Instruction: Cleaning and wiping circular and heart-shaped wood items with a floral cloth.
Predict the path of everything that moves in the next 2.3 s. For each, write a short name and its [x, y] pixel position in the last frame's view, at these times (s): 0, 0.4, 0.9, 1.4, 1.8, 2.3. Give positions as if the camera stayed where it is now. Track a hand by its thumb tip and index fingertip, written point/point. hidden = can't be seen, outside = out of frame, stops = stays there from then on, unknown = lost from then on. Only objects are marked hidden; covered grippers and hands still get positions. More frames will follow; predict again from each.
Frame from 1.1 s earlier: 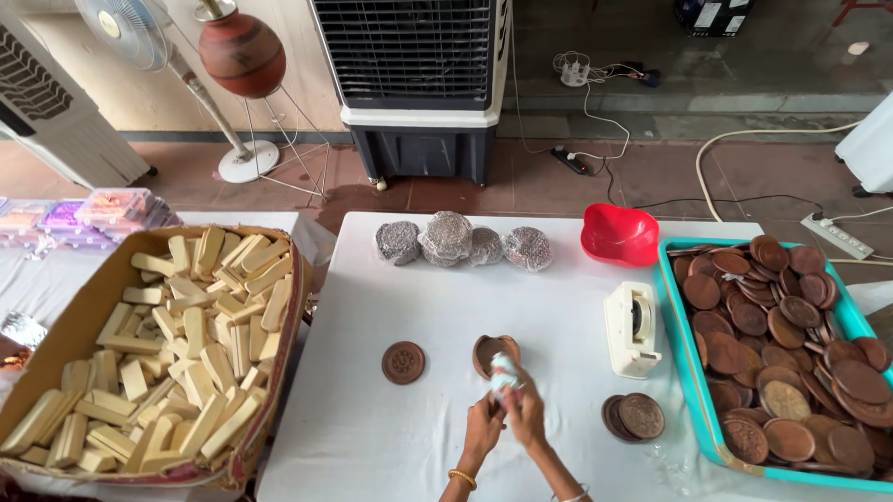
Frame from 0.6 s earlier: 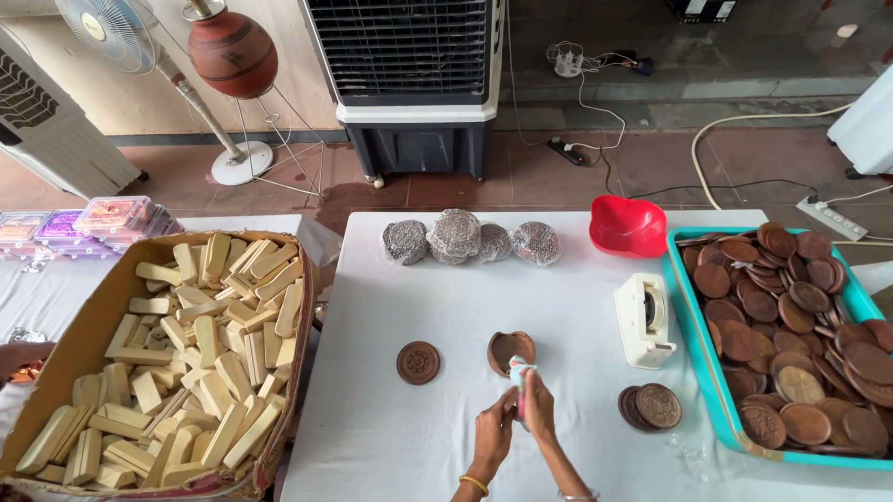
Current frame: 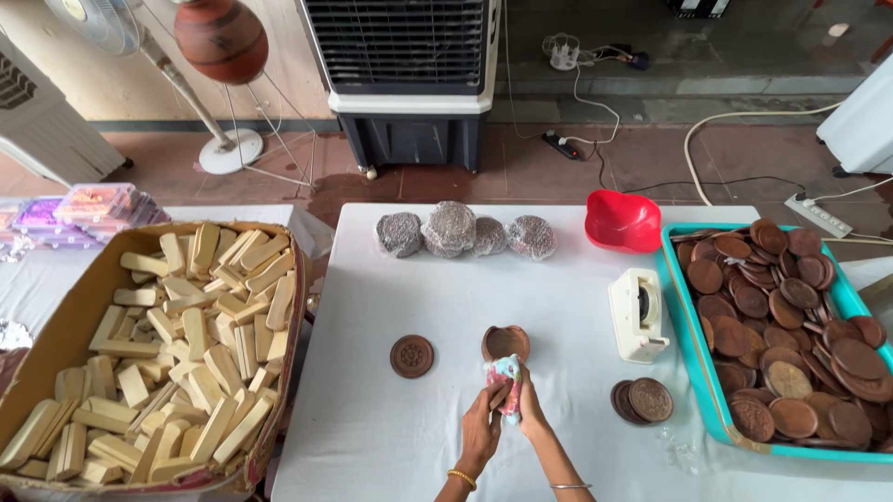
round dark wooden coaster: [500, 395] [502, 394] [505, 394] [511, 390] [517, 387] [498, 395]
left hand: [497, 407]/[501, 383] [493, 407]/[493, 406] [504, 403]/[512, 381] [513, 397]/[507, 396] [510, 397]/[521, 376] [502, 386]/[504, 378]
right hand: [522, 362]/[497, 366] [502, 377]/[501, 365] [536, 370]/[521, 370] [495, 383]/[508, 361] [517, 356]/[495, 367] [513, 368]/[500, 358]

